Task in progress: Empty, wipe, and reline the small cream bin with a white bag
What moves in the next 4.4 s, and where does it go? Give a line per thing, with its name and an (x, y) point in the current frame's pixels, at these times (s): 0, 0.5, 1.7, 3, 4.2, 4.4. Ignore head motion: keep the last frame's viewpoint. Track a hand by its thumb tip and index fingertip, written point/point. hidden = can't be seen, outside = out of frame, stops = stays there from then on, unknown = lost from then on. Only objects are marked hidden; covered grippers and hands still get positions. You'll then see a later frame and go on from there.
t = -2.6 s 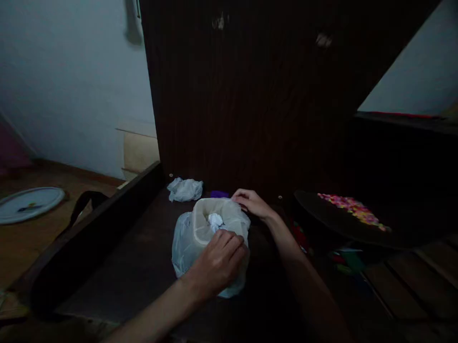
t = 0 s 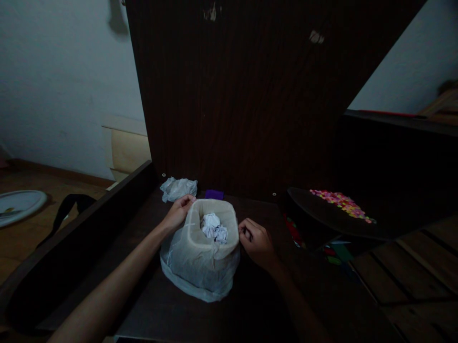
brown bin rim ring: hidden (255, 241) (258, 244) (241, 213) (215, 223) (214, 224)
left hand: (201, 201)/(195, 205) (195, 259)/(188, 252) (218, 224)/(221, 219) (211, 233)/(226, 234) (200, 234)/(199, 201) (199, 236)/(199, 202)
right hand: (240, 231)/(239, 235) (227, 256)/(234, 256) (264, 273)/(257, 237) (246, 250)/(237, 197) (228, 253)/(222, 198) (226, 256)/(223, 200)

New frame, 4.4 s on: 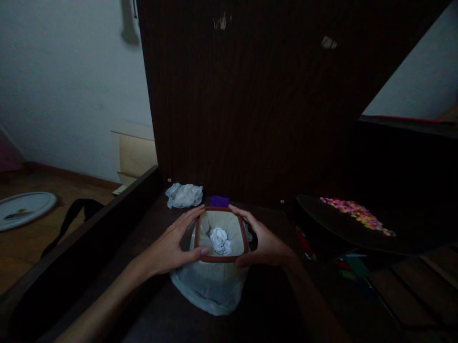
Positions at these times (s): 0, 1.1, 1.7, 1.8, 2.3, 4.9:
small cream bin: (218, 254) (218, 254) (219, 249) (219, 249) (220, 244) (259, 219)
white plastic bin liner: (213, 268) (213, 262) (218, 255) (220, 252) (220, 247) (260, 222)
brown bin rim ring: (221, 234) (220, 231) (220, 231) (220, 231) (221, 230) (261, 208)
left hand: (205, 247)/(206, 210) (201, 292)/(194, 231) (173, 246)/(180, 239) (176, 236)/(180, 228) (191, 228)/(199, 210) (261, 235)/(248, 197)
right hand: (234, 270)/(230, 208) (230, 283)/(229, 243) (259, 251)/(259, 253) (264, 246)/(268, 238) (245, 218)/(240, 214) (274, 208)/(260, 204)

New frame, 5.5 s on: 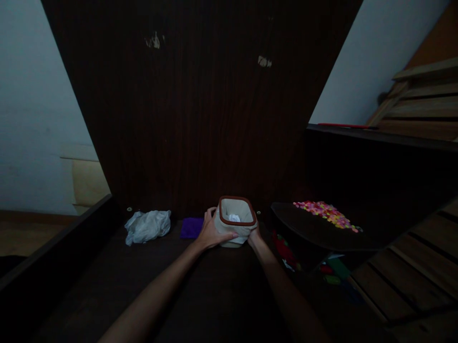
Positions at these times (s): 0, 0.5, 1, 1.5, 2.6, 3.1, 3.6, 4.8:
left hand: (236, 237)/(224, 209) (231, 245)/(210, 205) (177, 238)/(180, 224) (174, 298)/(184, 274) (175, 313)/(188, 277) stops

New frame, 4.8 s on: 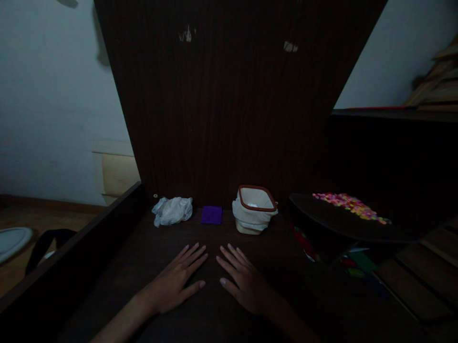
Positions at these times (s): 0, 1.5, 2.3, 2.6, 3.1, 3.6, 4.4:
small cream bin: (255, 211) (255, 211) (255, 211) (253, 210) (253, 216) (222, 251) (213, 262)
white plastic bin liner: (253, 212) (253, 212) (253, 212) (250, 212) (248, 217) (219, 252) (213, 266)
brown bin rim ring: (257, 198) (257, 198) (257, 198) (256, 198) (255, 202) (225, 237) (211, 249)
right hand: (221, 282)/(214, 259) (222, 282)/(215, 260) (251, 209)/(247, 207) (251, 209)/(248, 214) (252, 218)/(248, 224) (221, 266)/(215, 273) (203, 301)/(200, 255)

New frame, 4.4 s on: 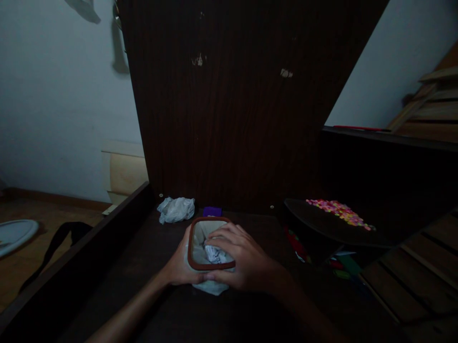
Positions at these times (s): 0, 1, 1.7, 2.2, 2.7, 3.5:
brown bin rim ring: (213, 243) (211, 243) (224, 219) (271, 250) (266, 267) (263, 264)
left hand: (213, 277)/(203, 223) (211, 275)/(203, 221) (209, 277)/(202, 219) (208, 280)/(202, 219) (205, 285)/(202, 220) (174, 258)/(178, 243)
right hand: (205, 284)/(203, 248) (215, 278)/(203, 228) (227, 252)/(222, 204) (276, 279)/(262, 238) (274, 307)/(253, 252) (233, 280)/(227, 262)

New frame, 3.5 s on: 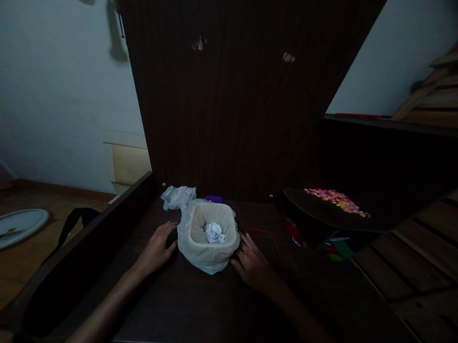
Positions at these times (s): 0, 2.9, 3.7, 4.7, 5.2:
white plastic bin liner: (208, 238) (211, 212) (221, 194) (235, 183) (231, 191)
left hand: (178, 240)/(181, 228) (198, 190)/(203, 199) (215, 156)/(222, 167) (237, 190)/(230, 159) (227, 191)/(217, 159)
right hand: (232, 260)/(227, 244) (229, 194)/(220, 201) (234, 158)/(228, 163) (264, 154)/(263, 151) (286, 168)/(294, 158)

